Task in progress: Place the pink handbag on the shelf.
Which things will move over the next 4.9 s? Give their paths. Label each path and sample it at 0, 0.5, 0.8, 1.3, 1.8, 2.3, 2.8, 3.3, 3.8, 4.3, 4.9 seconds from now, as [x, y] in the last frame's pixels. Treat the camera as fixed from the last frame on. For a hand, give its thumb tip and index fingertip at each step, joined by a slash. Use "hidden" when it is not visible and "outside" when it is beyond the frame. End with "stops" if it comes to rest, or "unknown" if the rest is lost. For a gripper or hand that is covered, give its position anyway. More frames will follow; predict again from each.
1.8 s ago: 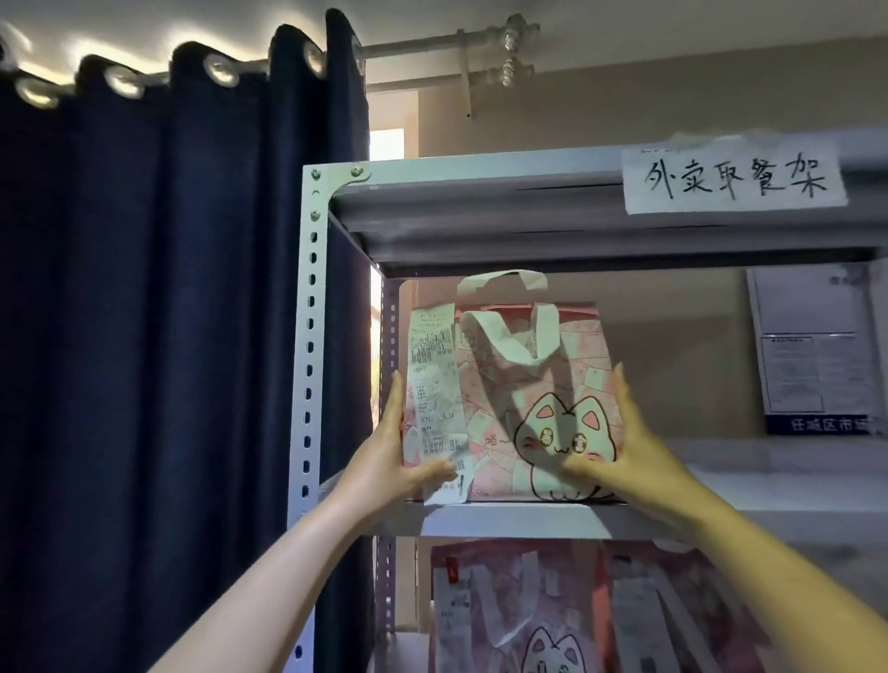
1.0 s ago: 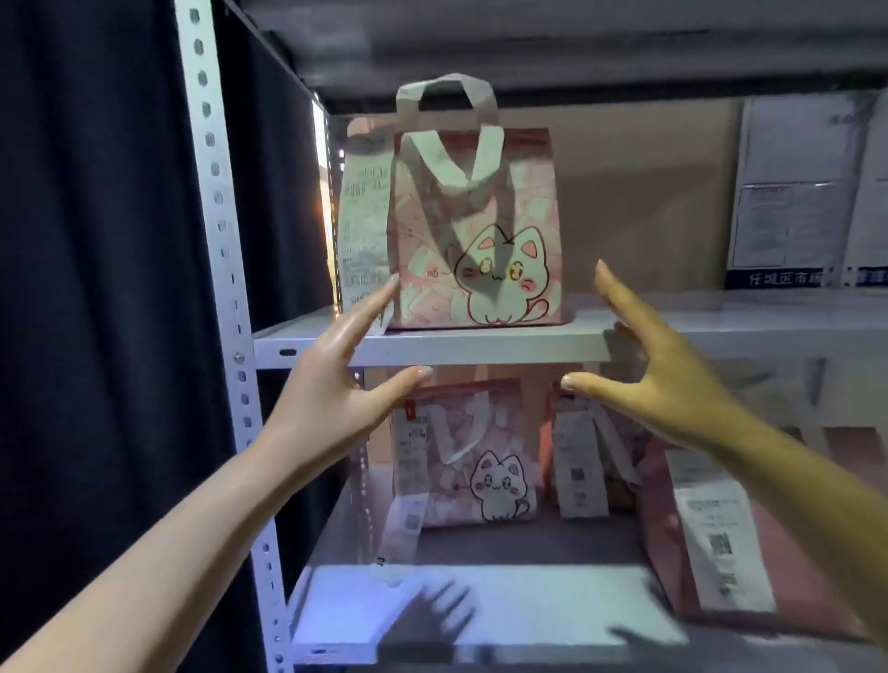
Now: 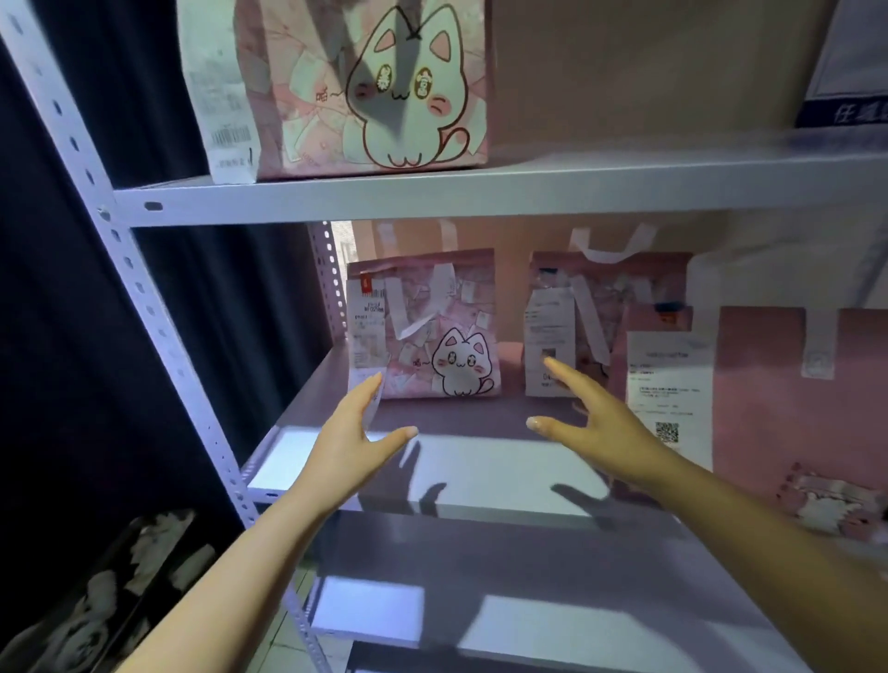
pink cat-print bag with long receipt: [425, 326] [425, 326] [422, 325] [428, 346] [481, 438] [737, 410] hidden outside outside outside outside
left hand: [414, 427]/[381, 370] [390, 357]/[363, 314] [389, 355]/[378, 334] [386, 387]/[367, 368] [422, 522]/[370, 452] [557, 604]/[451, 418] unknown
right hand: [528, 420]/[540, 352] [465, 357]/[508, 319] [487, 345]/[483, 341] [462, 387]/[495, 351] [553, 514]/[597, 407] outside unknown

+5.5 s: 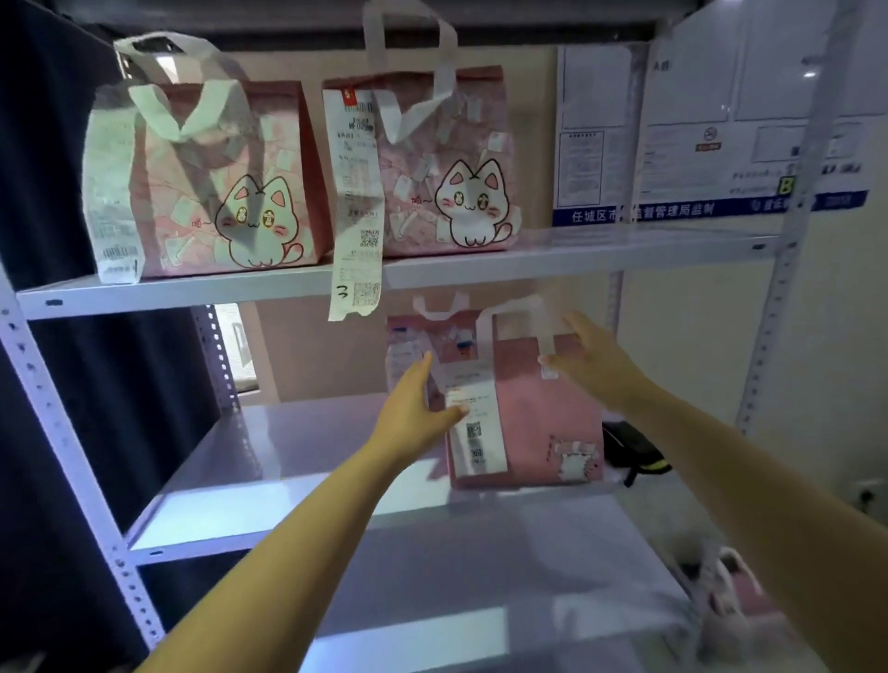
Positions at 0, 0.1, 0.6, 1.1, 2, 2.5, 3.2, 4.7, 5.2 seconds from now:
plain pink bag: [524, 411] [524, 411] [520, 411] [519, 420] [434, 433] [330, 437] [306, 428] stops
pink cat-print bag with short receipt: [430, 341] [430, 341] [430, 341] [430, 341] [430, 341] [430, 341] [430, 341] [462, 362] [501, 398]
left hand: [467, 405]/[429, 349] [469, 415]/[438, 365] [481, 421]/[443, 383] [480, 453]/[465, 430] [383, 481]/[360, 441] [272, 512]/[244, 469] [443, 427]/[427, 390] [433, 373]/[408, 350] [463, 411]/[447, 394]
right hand: [539, 357]/[547, 307] [548, 367]/[561, 317] [561, 416]/[580, 350] [564, 440]/[585, 364] [482, 453]/[496, 378] [376, 465]/[379, 387] [482, 422]/[490, 380] [509, 392]/[510, 354] [560, 433]/[560, 392]

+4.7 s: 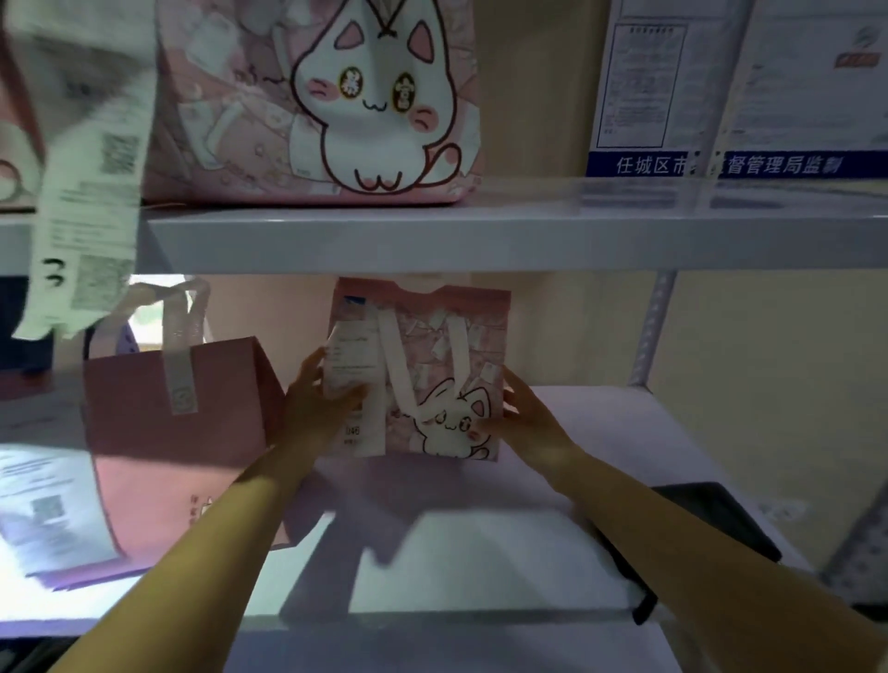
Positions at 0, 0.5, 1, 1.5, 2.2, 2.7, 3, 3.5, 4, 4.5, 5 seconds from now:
plain pink bag: [146, 458] [146, 458] [146, 458] [146, 458] [146, 458] [146, 458] [146, 458] [146, 458] [146, 458] [141, 461] [94, 456]
pink cat-print bag with short receipt: [416, 370] [423, 484] [517, 599] hidden outside [666, 52] [684, 34] [677, 28] stops
left hand: [364, 388]/[335, 348] [329, 515]/[318, 468] outside/[99, 494] unknown
right hand: [471, 431]/[485, 368] [513, 583]/[525, 500] unknown

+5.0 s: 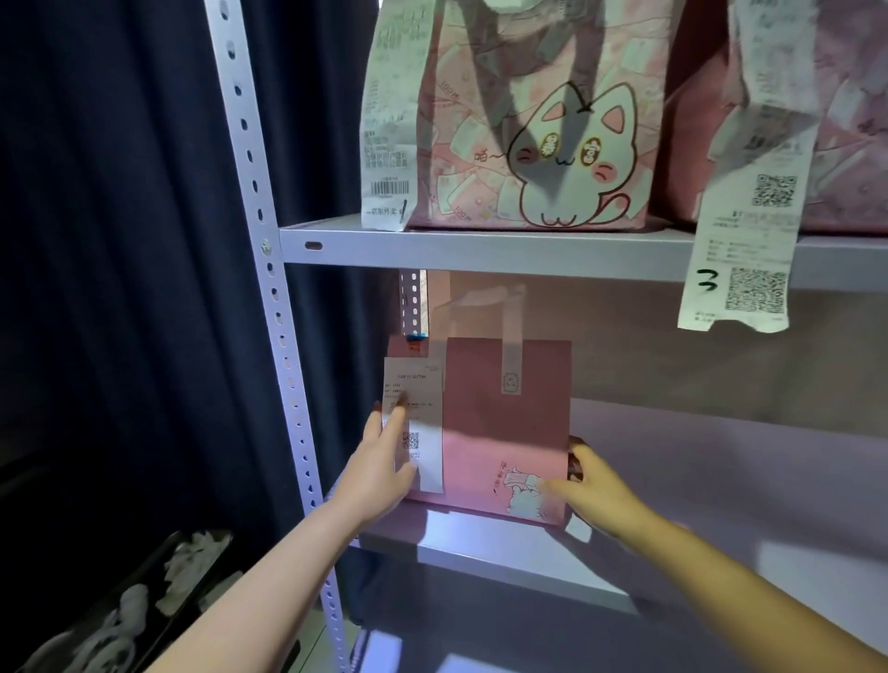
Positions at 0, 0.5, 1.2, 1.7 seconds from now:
plain pink bag: [477, 427] [476, 431] [410, 418] [410, 418]
left hand: [414, 459]/[404, 398] [430, 460]/[417, 395] [728, 515]/[702, 438] outside
right hand: [545, 487]/[545, 446] [547, 493]/[548, 449] [820, 553]/[812, 491] outside

